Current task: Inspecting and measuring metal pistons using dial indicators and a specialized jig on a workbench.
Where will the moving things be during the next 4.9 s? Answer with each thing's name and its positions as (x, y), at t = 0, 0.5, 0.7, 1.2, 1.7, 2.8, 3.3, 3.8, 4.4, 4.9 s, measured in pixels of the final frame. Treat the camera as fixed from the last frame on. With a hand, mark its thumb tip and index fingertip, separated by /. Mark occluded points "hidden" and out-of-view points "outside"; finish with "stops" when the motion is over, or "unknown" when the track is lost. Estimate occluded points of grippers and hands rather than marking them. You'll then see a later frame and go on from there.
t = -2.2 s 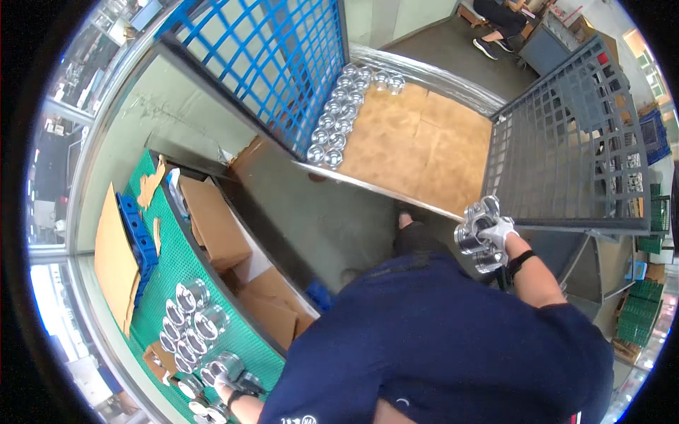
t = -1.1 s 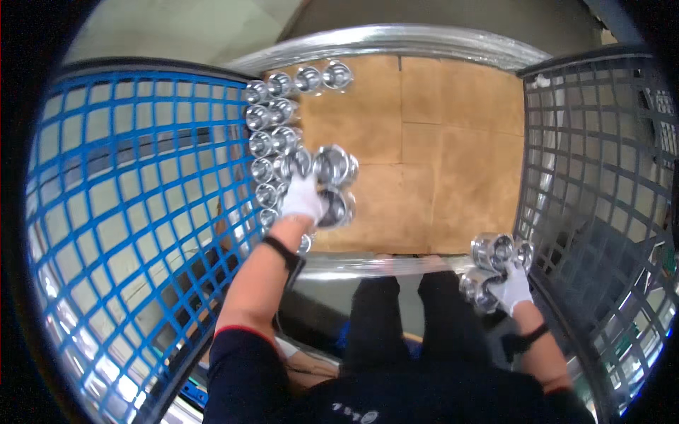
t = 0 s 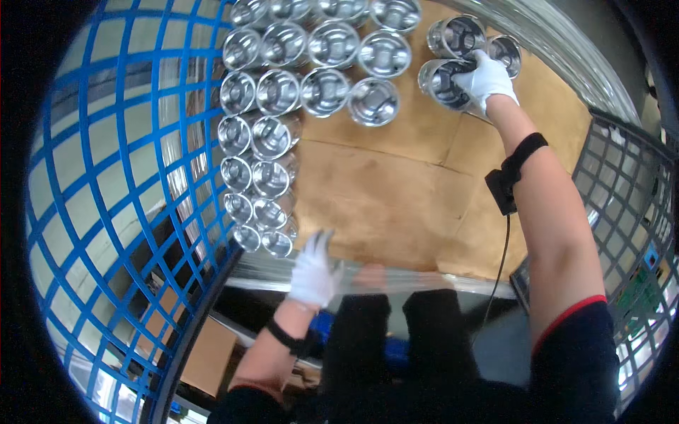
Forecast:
bunch of four metal pistons: (469, 64) (458, 51) (472, 47) (461, 62) stops
bunch of four metal pistons: (225, 417) (225, 417) (225, 417) (225, 417) (225, 417) (227, 411) (224, 409) (229, 411) outside (538, 172)
bunch of four metal pistons: (227, 417) (227, 417) (227, 417) (227, 417) (227, 417) outside outside outside outside (586, 364)
left hand: (339, 263)/(329, 231) (335, 311)/(322, 288) (334, 318)/(318, 295) (276, 399)/(262, 388) (235, 415)/(235, 417) (221, 404)/(223, 404) (220, 402)/(223, 404) (221, 405)/(214, 397) outside (520, 189)/(526, 145)
right hand: (462, 80)/(470, 57) (449, 64)/(461, 43) (465, 85)/(487, 47) (532, 280)/(530, 269) (405, 324)/(398, 304) outside/(235, 416) (236, 423)/(233, 414) outside (514, 391)/(527, 367) (509, 337)/(521, 320)

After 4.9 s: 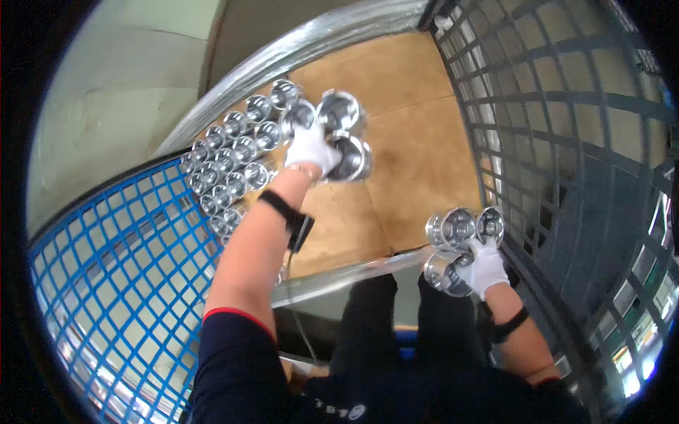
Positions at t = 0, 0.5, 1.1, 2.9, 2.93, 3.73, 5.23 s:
bunch of four metal pistons: (327, 136) (343, 82) (339, 89) (339, 89) (339, 89) hidden hidden
bunch of four metal pistons: (464, 249) (469, 215) (405, 73) outside outside hidden hidden
left hand: (336, 152)/(324, 125) (357, 92)/(340, 71) (358, 213)/(350, 187) (275, 340)/(270, 328) (282, 340)/(277, 328) unknown
right hand: (459, 267)/(466, 246) (458, 267)/(463, 249) (436, 89)/(434, 71) (490, 355)/(494, 350) (491, 357)/(495, 352) (509, 418)/(513, 411) (575, 288)/(577, 268)

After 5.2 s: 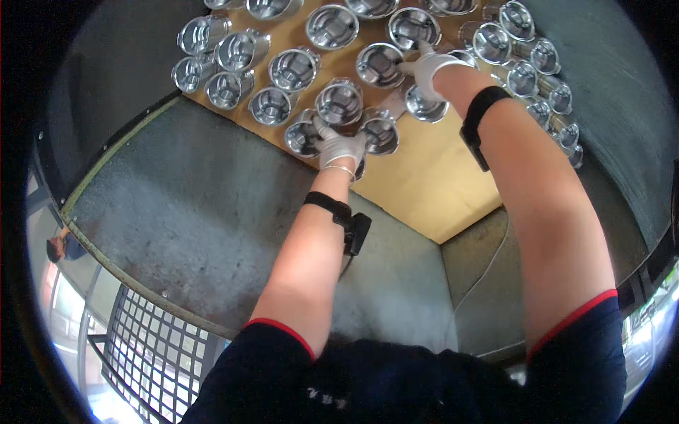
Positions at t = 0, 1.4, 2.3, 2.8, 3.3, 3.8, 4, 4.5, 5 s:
bunch of four metal pistons: (342, 129) (353, 172) (514, 397) (539, 382) (532, 397) stops
bunch of four metal pistons: (416, 69) (524, 388) outside outside (504, 417) hidden hidden hidden hidden
bunch of four metal pistons: (562, 132) (562, 132) (562, 132) (562, 132) (562, 132) (562, 132) (562, 132) (562, 132) (556, 146)
left hand: (368, 136)/(314, 114) (358, 206)/(348, 151) (508, 410)/(530, 401) (537, 384)/(541, 379) (541, 396)/(548, 397) (376, 317)/(373, 291) (399, 243)/(399, 210) (542, 147)/(552, 156) (549, 138)/(554, 155)
right hand: (446, 88)/(404, 61) (487, 343)/(517, 319) (499, 398)/(501, 394) (495, 397)/(500, 394) (500, 391)/(502, 391) (514, 378)/(530, 370) (520, 331)/(532, 318) (515, 321)/(521, 318) (517, 328)/(521, 324)

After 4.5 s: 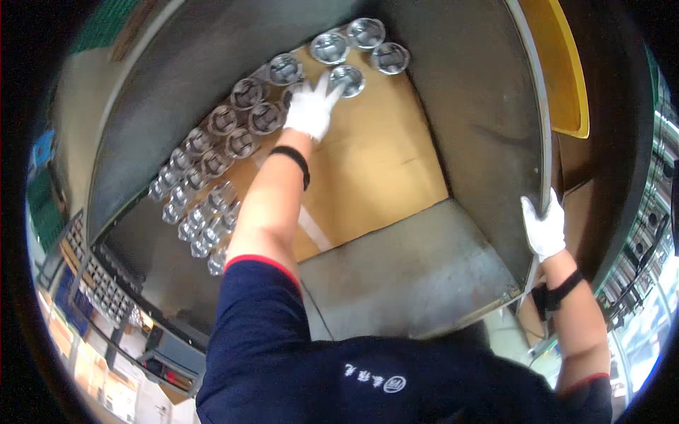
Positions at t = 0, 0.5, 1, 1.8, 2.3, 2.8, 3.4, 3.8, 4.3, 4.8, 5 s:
bunch of four metal pistons: (359, 56) (356, 55) (362, 66) (330, 235) (308, 390) (555, 386) (663, 285) (667, 284) (667, 284) (667, 284) hidden
metal piston: hidden hidden hidden hidden hidden hidden hidden (652, 268) (607, 361) (608, 344) (607, 333)
left hand: (321, 105)/(341, 83) (339, 68)/(370, 51) (350, 83)/(369, 63) (333, 242)/(319, 216) (299, 380)/(280, 373) (534, 371)/(551, 349) (651, 268)/(668, 238) unknown
right hand: (524, 199)/(536, 183) (525, 209)/(535, 195) (525, 210)/(536, 190) (515, 188)/(524, 179) (514, 230)/(543, 202) (557, 316)/(563, 307) (520, 346)/(525, 341) (558, 348)/(563, 340) (596, 365)/(612, 342) (598, 347)/(617, 343) (598, 335)/(616, 330)

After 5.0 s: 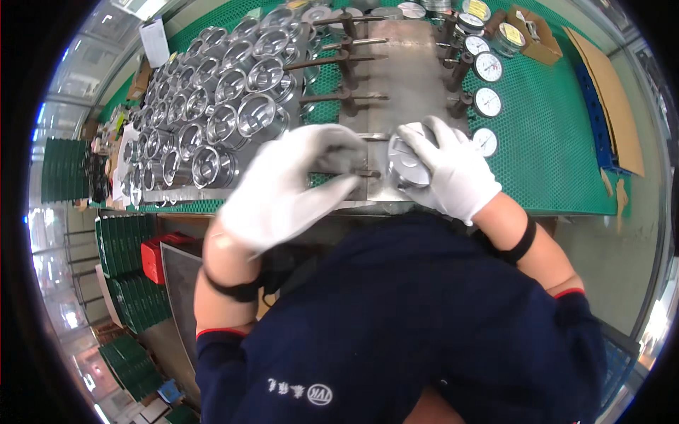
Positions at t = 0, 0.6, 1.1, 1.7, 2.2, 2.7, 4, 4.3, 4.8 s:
metal piston: (416, 157) (420, 136) (420, 132) (420, 128) (541, 111) (483, 64) (497, 62) stops
metal piston: (214, 166) (214, 166) (214, 166) (214, 166) (214, 166) (211, 169) (418, 147) (422, 131) (421, 129)
left hand: (349, 188)/(353, 140) (416, 168)/(411, 101) (419, 164)/(411, 97) (419, 159)/(411, 96) (276, 115)/(255, 84) (219, 189)/(203, 179) (410, 173)/(409, 114) (420, 160)/(415, 99) (418, 160)/(412, 98)
right hand: (416, 185)/(404, 131) (430, 190)/(440, 156) (432, 189)/(443, 156) (431, 186)/(442, 157) (552, 122)/(553, 106) (488, 68)/(478, 73) (434, 180)/(445, 128) (433, 187)/(441, 155) (429, 186)/(441, 152)

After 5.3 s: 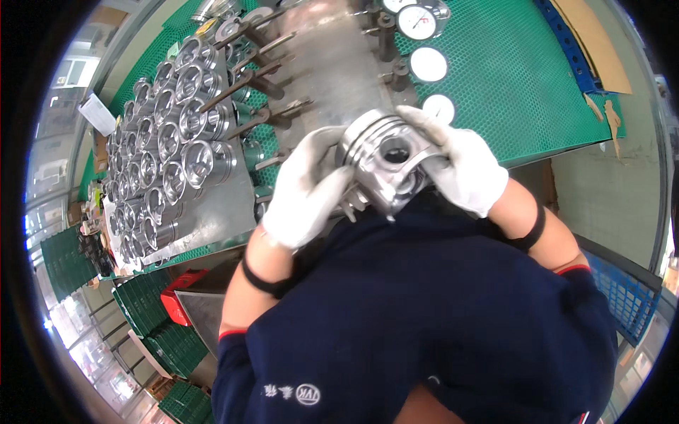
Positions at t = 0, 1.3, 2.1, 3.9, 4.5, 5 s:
metal piston: (387, 161) (465, 14) stops
metal piston: (207, 162) (281, 189) (363, 127) (505, 24) (488, 17) (488, 17)
metal piston: (178, 180) (178, 180) (178, 180) (196, 181) (343, 181) (363, 140)
left hand: (345, 172)/(344, 133) (230, 192)/(252, 178) (379, 159)/(346, 96) (196, 208)/(186, 210) (289, 192)/(316, 184) (363, 169)/(344, 110)
right hand: (420, 156)/(404, 105) (390, 192)/(358, 105) (397, 184)/(405, 142) (489, 23)/(484, 26) (374, 212)/(344, 111) (393, 178)/(392, 122)

